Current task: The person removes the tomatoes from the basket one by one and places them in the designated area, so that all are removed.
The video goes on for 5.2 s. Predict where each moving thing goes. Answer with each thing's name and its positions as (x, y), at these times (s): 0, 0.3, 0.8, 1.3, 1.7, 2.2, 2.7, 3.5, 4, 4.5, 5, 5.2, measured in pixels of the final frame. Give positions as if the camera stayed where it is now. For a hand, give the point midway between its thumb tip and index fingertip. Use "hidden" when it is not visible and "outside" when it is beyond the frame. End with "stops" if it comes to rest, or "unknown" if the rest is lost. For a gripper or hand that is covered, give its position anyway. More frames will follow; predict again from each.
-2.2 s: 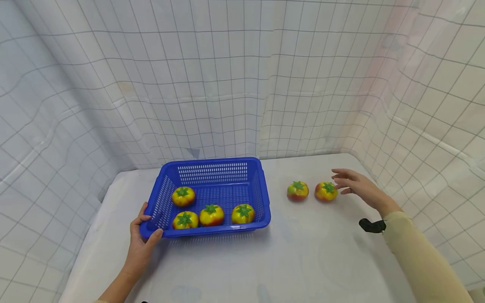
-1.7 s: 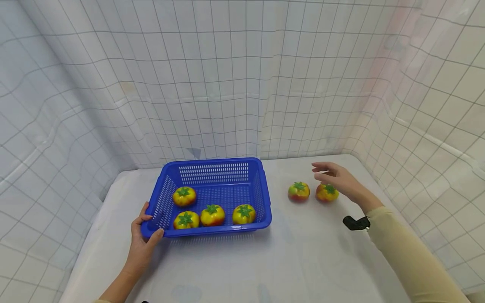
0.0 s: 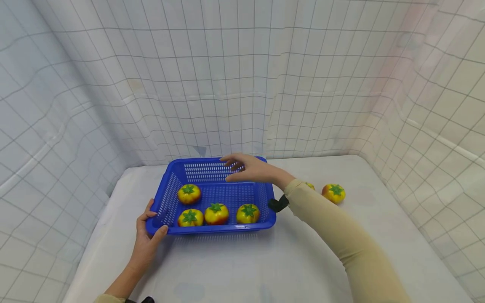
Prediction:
right hand: (216, 170) (205, 174) (195, 177) (192, 180) (190, 184) (187, 189) (185, 193) (184, 194) (182, 195) (181, 195) (182, 191) (184, 188)

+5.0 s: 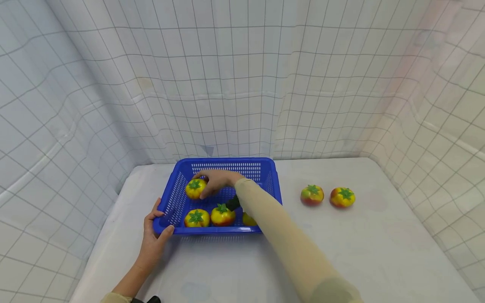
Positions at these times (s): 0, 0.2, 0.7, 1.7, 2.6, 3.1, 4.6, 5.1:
yellow-red tomato with green top: (196, 189) (198, 186) (205, 182) (230, 175) (260, 167) (275, 172) (327, 176) (339, 174)
right hand: (189, 190) (191, 187) (198, 183) (223, 175) (252, 167) (266, 170) (319, 176) (330, 175)

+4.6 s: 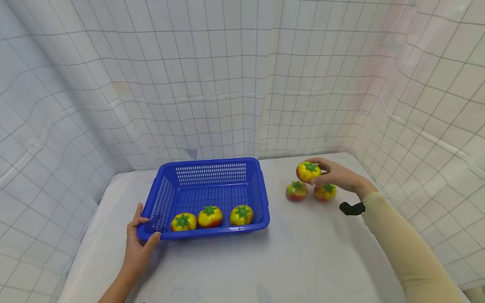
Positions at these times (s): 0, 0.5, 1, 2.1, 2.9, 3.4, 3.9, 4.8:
yellow-red tomato with green top: (308, 172) (319, 169) (330, 168) (351, 177) (352, 185) (351, 187) stops
right hand: (301, 172) (311, 171) (322, 169) (343, 177) (344, 185) (343, 186) (342, 187) (345, 189)

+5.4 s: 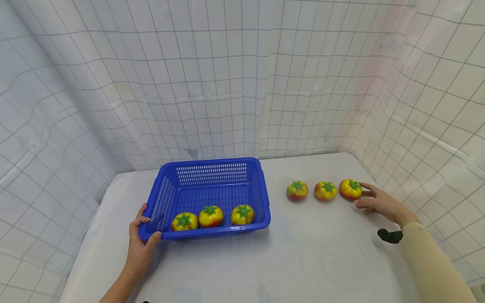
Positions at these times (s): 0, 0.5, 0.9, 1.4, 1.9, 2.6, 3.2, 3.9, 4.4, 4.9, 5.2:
right hand: (349, 192) (357, 184) (353, 176) (335, 171) (316, 172) (290, 173) (265, 177) (237, 178) (221, 183) (210, 192) (206, 197)

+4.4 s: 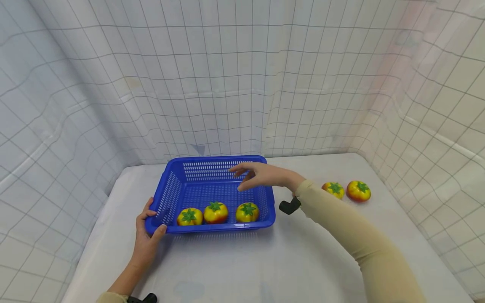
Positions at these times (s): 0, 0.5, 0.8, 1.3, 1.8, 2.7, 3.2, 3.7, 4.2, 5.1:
yellow-red tomato with green top: (216, 213) (216, 213) (216, 213) (216, 213) (216, 213) (216, 213) (215, 213) (215, 213) (216, 209) (219, 192)
right hand: (226, 181) (215, 189) (211, 194) (207, 201) (208, 206) (209, 211) (209, 213) (208, 214) (209, 211) (211, 193)

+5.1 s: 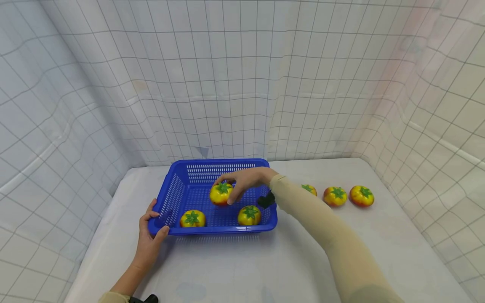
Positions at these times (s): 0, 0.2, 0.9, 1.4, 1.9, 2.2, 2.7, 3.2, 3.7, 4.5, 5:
yellow-red tomato with green top: (222, 194) (224, 190) (242, 179) (257, 178) (268, 180) (274, 182) (283, 187) (293, 194) (301, 204) (307, 218) (310, 221)
right hand: (214, 195) (216, 191) (233, 181) (248, 179) (259, 181) (265, 183) (273, 187) (283, 194) (293, 204) (300, 218) (302, 219)

